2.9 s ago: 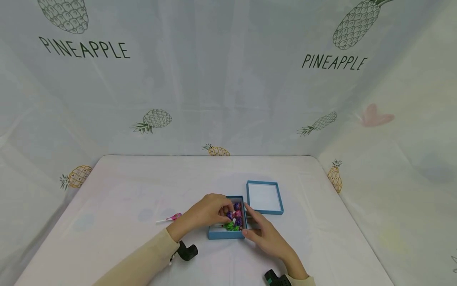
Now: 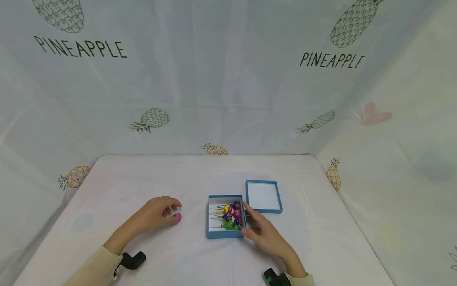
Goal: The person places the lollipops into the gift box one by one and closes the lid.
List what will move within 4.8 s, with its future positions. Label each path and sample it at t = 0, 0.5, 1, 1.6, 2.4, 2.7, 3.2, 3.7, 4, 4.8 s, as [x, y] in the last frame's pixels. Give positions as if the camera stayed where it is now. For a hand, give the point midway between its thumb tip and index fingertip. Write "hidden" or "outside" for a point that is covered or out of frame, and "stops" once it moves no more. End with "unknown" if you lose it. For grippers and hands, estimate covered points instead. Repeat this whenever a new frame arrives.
pink lollipop: [176, 217] [175, 216] [176, 214] [192, 207] [221, 204] [227, 208] [230, 217] [228, 222] [227, 224] [228, 227]
left hand: [178, 218] [177, 223] [178, 220] [194, 212] [225, 210] [232, 214] [232, 223] [230, 228] stops

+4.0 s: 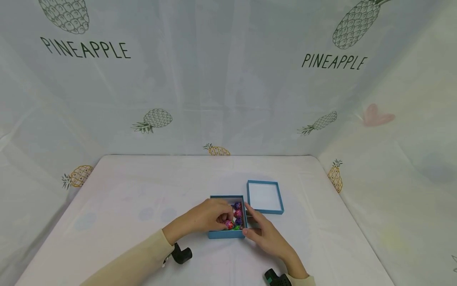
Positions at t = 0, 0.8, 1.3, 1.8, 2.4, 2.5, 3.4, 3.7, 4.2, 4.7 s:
blue gift box lid: [265, 197] [265, 197] [265, 197] [265, 197] [265, 197] [265, 197] [264, 198] [261, 193] [256, 181] [242, 173]
left hand: [229, 229] [230, 228] [225, 203] [233, 185] [247, 181] [248, 182] [250, 187] [248, 182] [243, 171] [227, 162]
right hand: [245, 219] [245, 219] [247, 218] [272, 196] [283, 184] [283, 184] [281, 188] [279, 182] [274, 168] [261, 162]

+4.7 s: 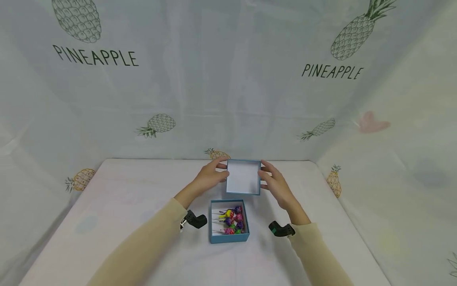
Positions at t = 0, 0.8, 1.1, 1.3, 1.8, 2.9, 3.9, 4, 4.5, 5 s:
blue gift box lid: [243, 177] [227, 183] [229, 181] [229, 180] [228, 179] [228, 174] [227, 177] stops
left hand: [229, 166] [211, 171] [213, 169] [213, 169] [212, 170] [212, 171] [213, 177] [214, 178] [214, 180] [215, 183]
right hand: [263, 166] [246, 173] [248, 171] [248, 171] [248, 171] [246, 176] [245, 181] [245, 181] [246, 184] [247, 185]

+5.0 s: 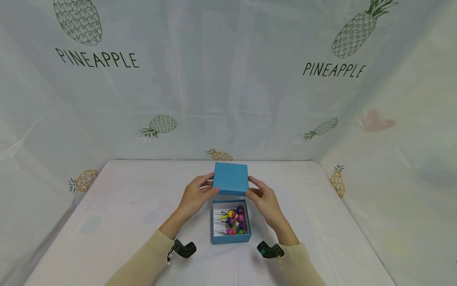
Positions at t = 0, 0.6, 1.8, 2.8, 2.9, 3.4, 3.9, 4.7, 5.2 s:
blue gift box lid: [231, 179] [231, 181] [232, 199] [231, 212] [232, 213] [231, 216] stops
left hand: [216, 183] [217, 186] [216, 206] [216, 218] [216, 218] [216, 222] stops
right hand: [248, 186] [249, 189] [251, 207] [251, 220] [251, 221] [251, 224] stops

